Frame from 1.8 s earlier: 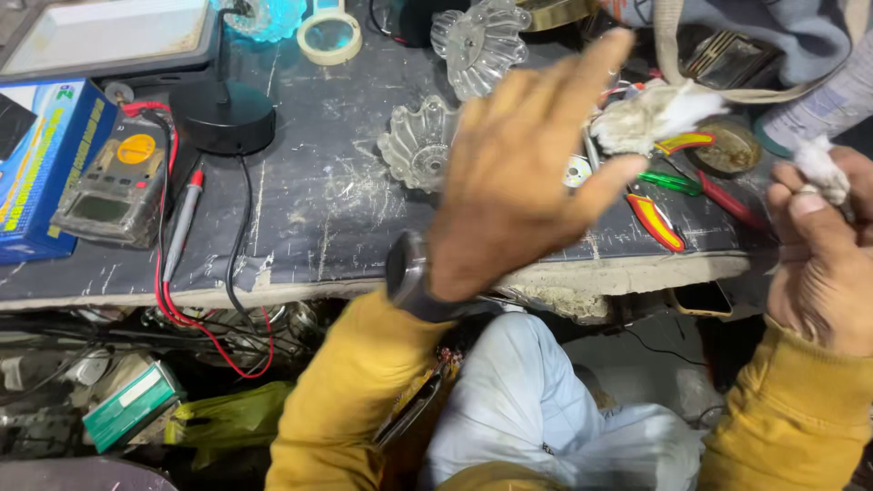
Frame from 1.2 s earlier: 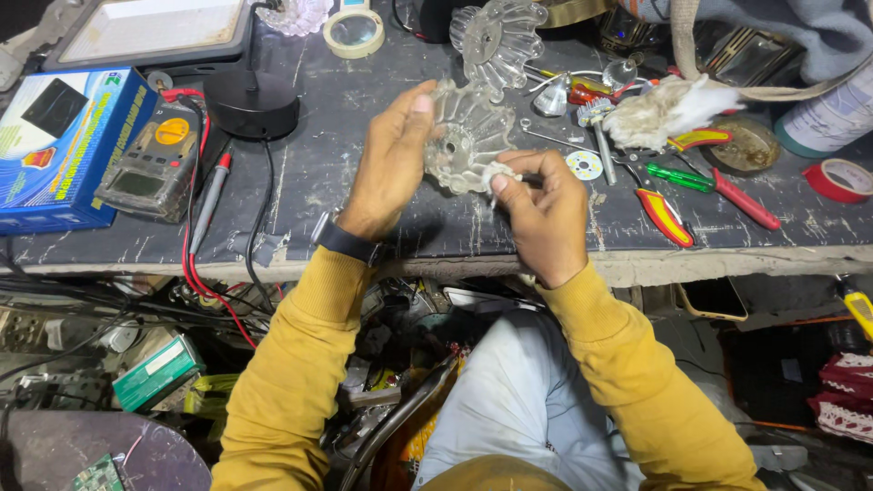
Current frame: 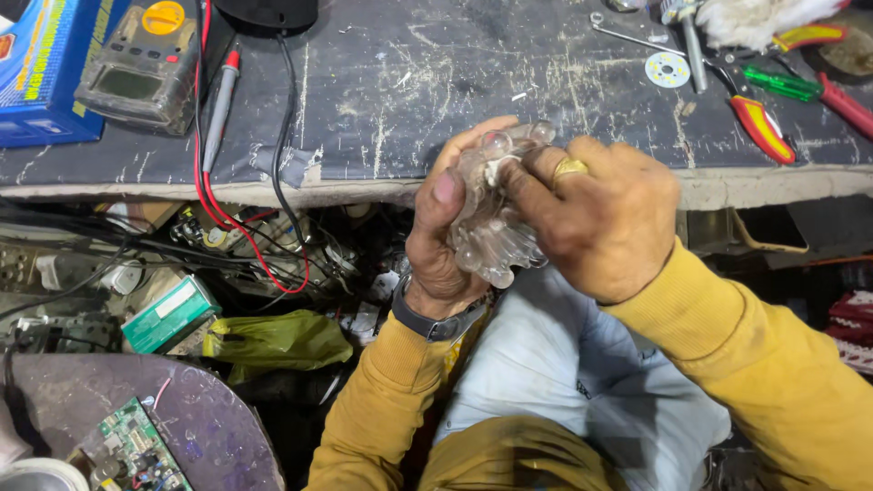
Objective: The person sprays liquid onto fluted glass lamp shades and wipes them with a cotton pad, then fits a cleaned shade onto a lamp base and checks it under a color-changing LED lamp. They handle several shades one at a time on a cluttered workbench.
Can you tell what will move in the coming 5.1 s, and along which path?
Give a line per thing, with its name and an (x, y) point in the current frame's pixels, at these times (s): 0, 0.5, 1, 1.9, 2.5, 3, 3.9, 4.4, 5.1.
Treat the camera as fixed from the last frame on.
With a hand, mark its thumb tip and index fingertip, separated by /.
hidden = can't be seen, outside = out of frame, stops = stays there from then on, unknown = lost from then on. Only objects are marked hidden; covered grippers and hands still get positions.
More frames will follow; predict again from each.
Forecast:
clear fluted glass lamp shade: (499, 203) (492, 210) (498, 228) (509, 220) (520, 228) (510, 232) (497, 203) (499, 207) (498, 230)
left hand: (441, 180)/(503, 129) (437, 184)/(508, 127) (450, 174)/(542, 158) (464, 146)/(535, 153) (482, 162)/(543, 148) (469, 216)/(535, 152) (440, 157)/(522, 121) (435, 147)/(531, 124) (427, 194)/(531, 152)
right hand: (532, 202)/(504, 171) (483, 199)/(482, 179) (485, 271)/(479, 254) (510, 246)/(489, 226) (540, 230)/(526, 213) (524, 242)/(515, 225) (511, 190)/(519, 178) (511, 238)/(501, 217) (525, 193)/(501, 149)

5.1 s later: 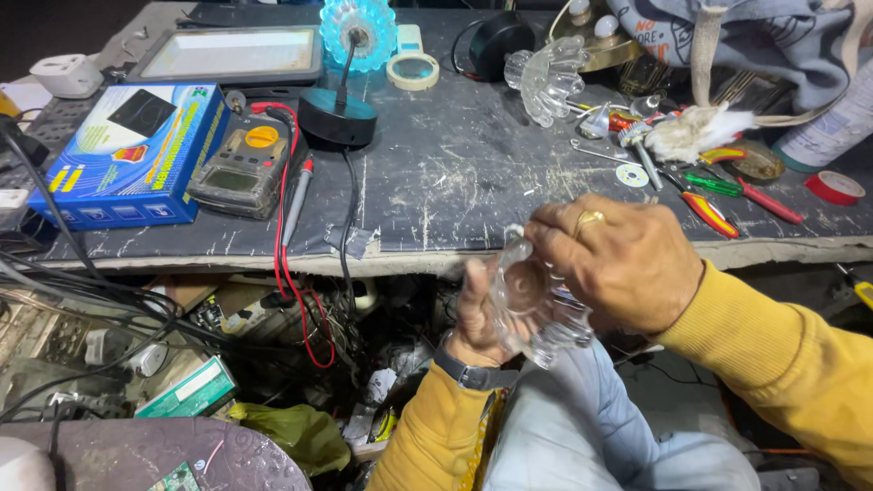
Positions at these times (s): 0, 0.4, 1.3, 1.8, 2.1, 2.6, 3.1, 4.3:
clear fluted glass lamp shade: (536, 296) (515, 285) (525, 295) (524, 288) (521, 285) (516, 281) (514, 283) (495, 272)
small white cotton pad: hidden hidden (545, 241) (573, 231) (565, 241) (549, 259) (533, 279) (515, 290)
left hand: (479, 268)/(553, 237) (464, 265)/(519, 221) (537, 324)/(534, 245) (560, 346)/(518, 231) (557, 339)/(520, 234) (547, 335)/(518, 230) (545, 328)/(520, 231) (423, 236)/(499, 212)
right hand: (558, 264)/(537, 232) (536, 264)/(518, 239) (543, 252)/(544, 240) (584, 253)/(568, 236) (547, 277)/(543, 254) (540, 288)/(528, 270) (549, 280)/(535, 263) (538, 300)/(523, 285)

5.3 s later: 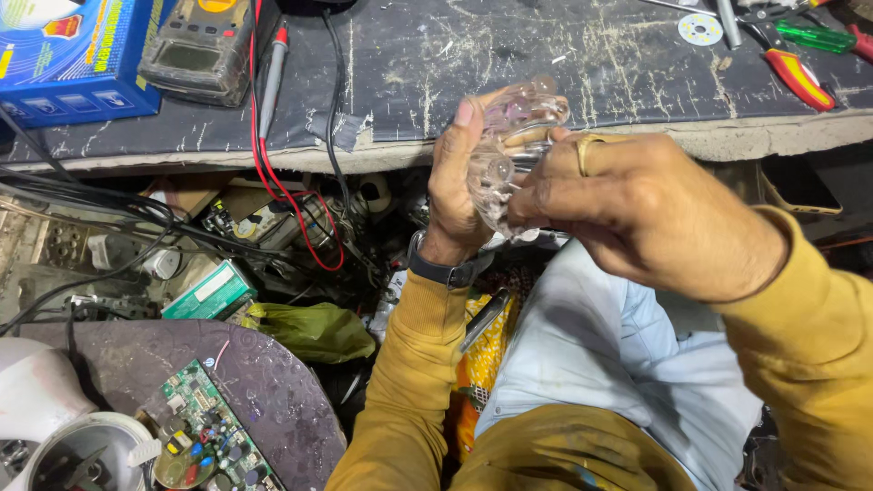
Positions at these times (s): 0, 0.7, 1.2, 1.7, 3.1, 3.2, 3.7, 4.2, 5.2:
clear fluted glass lamp shade: (516, 155) (515, 142) (512, 149) (499, 139) (501, 137) (508, 139) stops
small white cotton pad: hidden (491, 202) (529, 197) (569, 192) (528, 224) (526, 226) (552, 210) (581, 192) (549, 178)
left hand: (457, 110)/(527, 97) (446, 108)/(521, 81) (457, 112)/(519, 82) (401, 114)/(501, 88) (440, 128)/(503, 75) (447, 129)/(501, 64) (477, 142)/(487, 62) (435, 146)/(497, 80) (461, 156)/(492, 71)
right hand: (558, 222)/(516, 211) (528, 233)/(513, 203) (519, 221)/(524, 204) (557, 213)/(583, 187) (535, 217)/(532, 193) (533, 223)/(530, 191) (527, 230)/(522, 202) (594, 204)/(600, 181) (569, 187)/(574, 166)

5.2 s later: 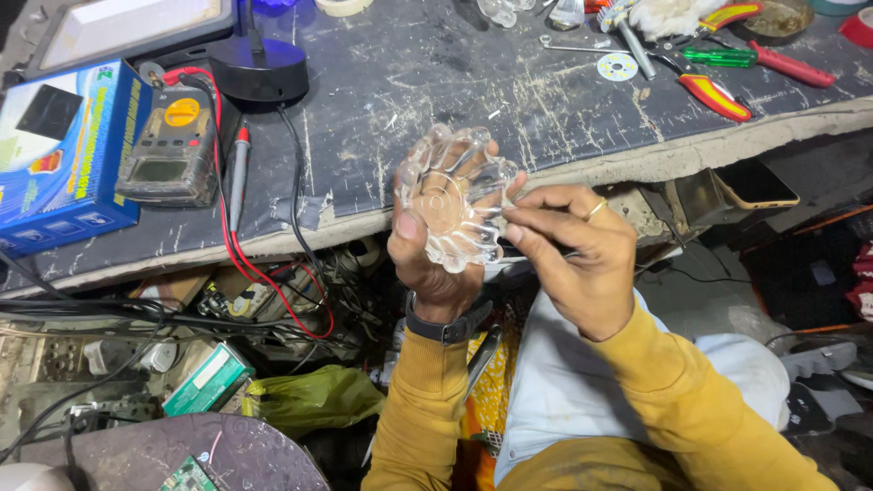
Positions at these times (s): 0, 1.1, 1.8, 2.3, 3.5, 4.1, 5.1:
clear fluted glass lamp shade: (454, 198) (434, 197) (455, 211) (434, 211) (470, 225) (458, 238) (486, 237)
small white cotton pad: (502, 222) (504, 181) (502, 171) (501, 164) hidden (495, 176) (474, 174)
left hand: (410, 221)/(431, 137) (350, 201)/(424, 132) (393, 225)/(452, 142) (345, 198)/(445, 149) (416, 222)/(477, 163) (375, 216)/(480, 176) (424, 215)/(496, 174)
right hand: (522, 228)/(522, 208) (504, 183)/(520, 181) (507, 180)/(515, 174) (480, 179)/(515, 163) (524, 189)/(516, 170) (499, 181)/(517, 158) (503, 187)/(491, 156)

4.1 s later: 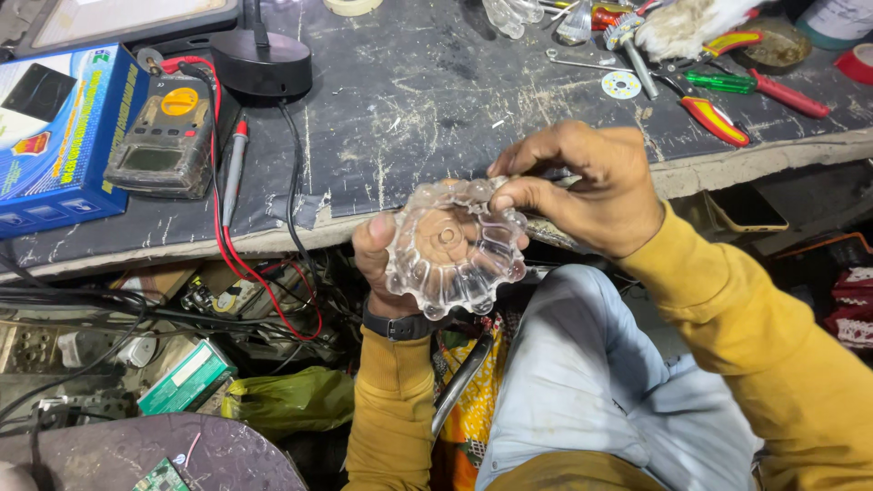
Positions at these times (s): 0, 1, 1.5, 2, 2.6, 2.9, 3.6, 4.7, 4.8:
clear fluted glass lamp shade: (456, 247) (483, 247) (476, 242) (485, 242) (490, 248) (491, 245) (479, 203) (445, 132) (444, 132)
small white cotton pad: (496, 187) (475, 184) (465, 183) (458, 192) (450, 203) (439, 207) hidden (529, 134) (512, 126)
left hand: (372, 220)/(480, 186) (422, 222)/(496, 185) (393, 208)/(482, 181) (390, 179)/(503, 169) (400, 175)/(509, 169) (402, 157)/(509, 175) (366, 175)/(474, 131) (440, 103)/(383, 81) (429, 100)/(389, 53)
right hand: (500, 192)/(520, 171) (503, 199)/(494, 167) (476, 195)/(470, 169) (490, 202)/(457, 174) (467, 205)/(468, 165) (463, 220)/(453, 200) (585, 258)/(585, 233) (533, 148)/(536, 127) (521, 134)/(519, 113)

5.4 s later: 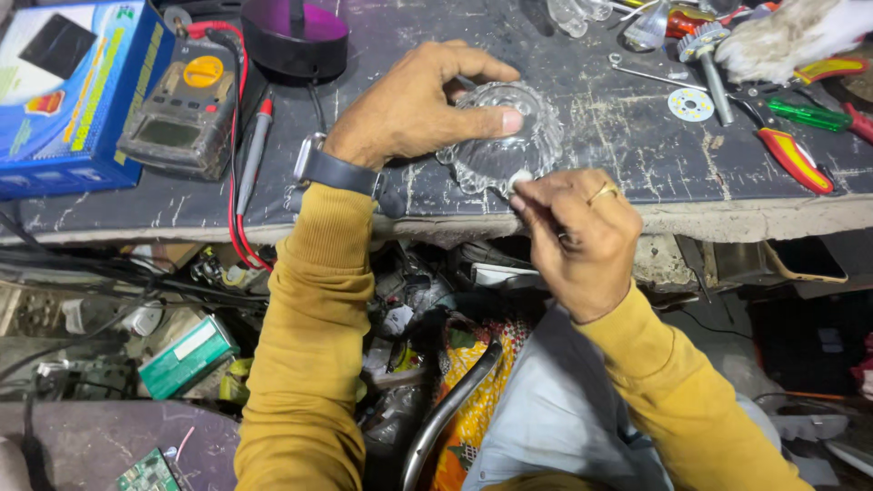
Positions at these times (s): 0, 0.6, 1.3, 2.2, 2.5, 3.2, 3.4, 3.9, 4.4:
clear fluted glass lamp shade: (502, 136) (516, 144) (521, 134) (548, 132) (544, 139) (558, 137) (555, 144) (562, 145) (562, 74)
small white cotton pad: (520, 180) (539, 155) (554, 172) (568, 142) (519, 172) (549, 158) (555, 124) (611, 171) (731, 130)
left hand: (510, 130)/(511, 79) (541, 116)/(499, 85) (544, 95)/(471, 84) (558, 83)/(510, 77) (567, 80)/(547, 63) (578, 88)/(535, 76) (577, 94)/(528, 86) (619, 96)/(574, 34) (528, 1)/outside
right hand: (517, 173)/(528, 164) (533, 172)/(547, 175) (560, 161)/(571, 157) (570, 147)/(571, 146) (538, 171)/(533, 160) (564, 163)/(558, 153) (572, 165)/(562, 150) (634, 178)/(639, 181) (730, 139)/(731, 136)

